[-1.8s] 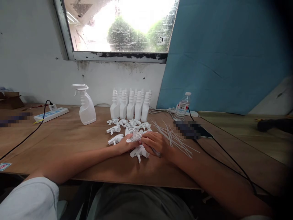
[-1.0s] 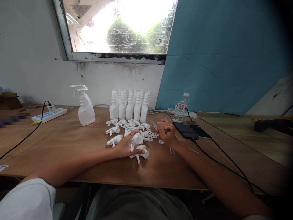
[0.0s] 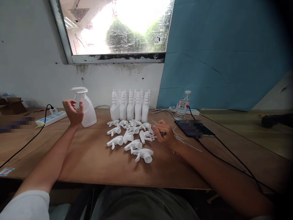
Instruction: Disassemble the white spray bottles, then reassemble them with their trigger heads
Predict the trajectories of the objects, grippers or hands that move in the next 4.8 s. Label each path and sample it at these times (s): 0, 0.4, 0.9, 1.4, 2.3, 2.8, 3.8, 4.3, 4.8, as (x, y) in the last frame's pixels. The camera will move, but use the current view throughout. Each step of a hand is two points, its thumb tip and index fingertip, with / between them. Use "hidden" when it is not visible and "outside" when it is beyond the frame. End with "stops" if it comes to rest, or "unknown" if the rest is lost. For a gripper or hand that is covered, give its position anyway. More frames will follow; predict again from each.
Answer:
white plastic spray bottle: (88, 114) (87, 114) (86, 113) (116, 116) (119, 118) (118, 117) (99, 99) (107, 103) (107, 108)
white trigger spray head: (81, 91) (80, 91) (84, 91) (143, 122) (149, 131) (151, 130) (212, 101) (193, 106) (178, 109)
thin white dip tube: hidden hidden hidden hidden hidden hidden (198, 66) (171, 78) (161, 82)
small clear-handled screwdriver: (162, 133) (161, 134) (162, 135) (160, 124) (156, 125) (157, 124) hidden hidden hidden
left hand: (81, 102)/(76, 102) (84, 113)/(80, 113) (88, 117)/(81, 114) (113, 126)/(113, 120) (116, 130)/(120, 123) (117, 131)/(120, 122) (96, 103)/(94, 99) (108, 110)/(104, 107) (109, 103)/(108, 103)
right hand: (154, 127)/(157, 137) (153, 128)/(158, 137) (153, 128)/(155, 135) (152, 120)/(150, 127) (142, 129)/(143, 132) (143, 126)/(144, 131) (203, 101)/(213, 93) (187, 108)/(191, 103) (177, 110)/(178, 106)

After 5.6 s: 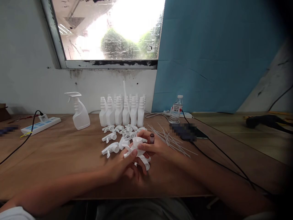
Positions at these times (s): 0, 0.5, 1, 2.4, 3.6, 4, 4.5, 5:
white trigger spray head: (136, 146) (138, 155) (140, 152) (137, 151) (137, 160) (140, 163) (141, 165) (138, 161)
thin white dip tube: (127, 107) (165, 118) (146, 128) hidden hidden hidden hidden hidden
small clear-handled screwdriver: (152, 139) (154, 149) (152, 143) (156, 134) (166, 149) (171, 162) (172, 194) (172, 162)
left hand: (136, 150)/(145, 153) (142, 158)/(144, 159) (140, 155)/(148, 165) (136, 153)/(144, 153) (147, 173)/(145, 163) (146, 172)/(148, 167) (144, 173)/(146, 166) (140, 174)/(144, 167)
right hand: (138, 145)/(138, 140) (143, 145)/(145, 146) (152, 129)/(157, 135) (160, 131)/(153, 135) (156, 147)/(156, 160) (158, 157)/(162, 169) (151, 184)/(163, 187) (157, 158)/(165, 168)

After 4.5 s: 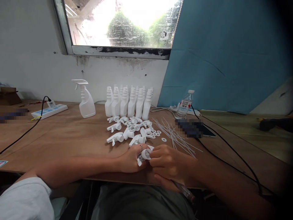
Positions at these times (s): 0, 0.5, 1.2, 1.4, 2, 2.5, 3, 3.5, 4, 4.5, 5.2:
white trigger spray head: (144, 155) (142, 152) (142, 153) (142, 153) (142, 152) (144, 166) (146, 171) (143, 157) (140, 157) stops
white plastic spray bottle: (87, 105) (87, 105) (87, 105) (87, 105) (87, 105) (87, 105) (87, 105) (87, 105) (87, 105) (88, 104) (113, 101)
white trigger spray head: (81, 82) (81, 82) (81, 82) (81, 82) (81, 82) (81, 82) (81, 82) (81, 82) (81, 82) (81, 82) (140, 113)
small clear-handled screwdriver: (176, 184) (180, 154) (164, 139) (163, 139) (160, 132) (171, 129) (169, 125) (170, 125) (171, 125) (170, 125) (169, 123)
small white ring gasket: hidden hidden (145, 153) (145, 151) (153, 132) hidden hidden hidden hidden hidden hidden
left hand: (148, 162)/(151, 156) (143, 163)/(148, 157) (145, 167)/(147, 160) (145, 167)/(147, 159) (146, 166)/(147, 159) (151, 178)/(149, 168) (151, 213)/(153, 167) (150, 175)/(151, 153) (103, 106)/(100, 104) (92, 112)/(83, 110) (101, 104)/(101, 104)
right hand: (156, 173)/(167, 177) (165, 149)/(171, 159) (159, 132)/(168, 146) (158, 131)/(168, 146) (159, 124)/(162, 137) (168, 115)/(169, 126) (161, 119)/(162, 131) (161, 119)/(162, 131) (161, 118)/(162, 131) (161, 118)/(161, 131) (162, 116)/(156, 123)

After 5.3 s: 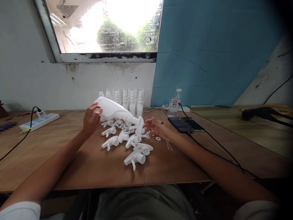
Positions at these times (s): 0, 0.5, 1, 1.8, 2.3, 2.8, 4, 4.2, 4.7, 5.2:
white plastic spray bottle: (113, 110) (123, 117) (122, 117) (98, 111) (85, 109) (94, 110) stops
white trigger spray head: (140, 125) (151, 136) (152, 128) (164, 110) (158, 116) (157, 118) (135, 141) (134, 141) (136, 139) (133, 135)
thin white dip tube: hidden hidden hidden (136, 97) (129, 108) (129, 107) (159, 109) (160, 109) (165, 151) (171, 99)
small clear-handled screwdriver: (159, 122) (155, 125) (156, 135) (166, 117) (161, 121) (159, 123) (149, 138) (151, 138) (154, 139) (164, 118)
left hand: (101, 113)/(102, 112) (109, 120)/(114, 119) (108, 120)/(113, 118) (83, 106)/(85, 110) (86, 116)/(81, 115) (94, 116)/(88, 114) (139, 151)/(131, 140) (138, 146)/(131, 143) (137, 143)/(131, 147) unknown
right hand: (153, 118)/(147, 123) (144, 130)/(147, 129) (146, 130)/(152, 127) (161, 114)/(164, 114) (156, 119)/(159, 118) (153, 121)/(157, 119) (142, 141)/(144, 135) (143, 139)/(143, 136) (144, 131)/(147, 135) (161, 110)/(161, 114)

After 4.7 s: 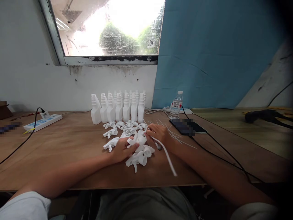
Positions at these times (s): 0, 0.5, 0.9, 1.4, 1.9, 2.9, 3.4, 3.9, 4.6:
white trigger spray head: (138, 140) (135, 136) (132, 134) (132, 133) (134, 136) (134, 137) (135, 141) (135, 136) (135, 139)
thin white dip tube: (167, 153) (172, 101) (176, 99) (163, 120) hidden hidden hidden hidden hidden
small clear-handled screwdriver: (156, 141) (166, 120) (176, 117) (173, 122) (171, 122) (160, 134) (159, 147) (161, 140) (160, 137)
right hand: (146, 133)/(148, 137) (162, 112)/(162, 116) (169, 118)/(175, 123) (165, 127)/(176, 128) (161, 118)/(158, 121) (153, 135)/(152, 135) (150, 144)/(154, 148) (153, 138)/(153, 141) (151, 137)/(151, 139)

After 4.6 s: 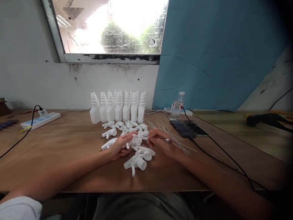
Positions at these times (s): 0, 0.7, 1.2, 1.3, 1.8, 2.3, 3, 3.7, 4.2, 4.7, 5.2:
small clear-handled screwdriver: (160, 139) (160, 135) (157, 148) (157, 146) (161, 138) (156, 146) (157, 135) (154, 135) (153, 135) (152, 156) (164, 131)
small white ring gasket: hidden hidden hidden hidden hidden hidden hidden (138, 141) (137, 139) (137, 144) (153, 131)
left hand: (134, 135)/(138, 135) (133, 135)/(138, 137) (134, 135)/(139, 137) (135, 136)/(139, 138) (134, 135)/(139, 138) (136, 136)/(139, 137) (135, 136)/(140, 139) (134, 135)/(141, 142) (133, 134)/(139, 144) (130, 131)/(125, 148) (133, 134)/(140, 140)
right hand: (151, 138)/(151, 140) (152, 136)/(152, 137) (149, 147)/(149, 149) (149, 146)/(150, 149) (151, 139)/(151, 141) (149, 144)/(149, 148) (152, 137)/(152, 138) (153, 134)/(153, 135) (151, 134)/(151, 134) (144, 150)/(138, 149) (155, 126)/(154, 135)

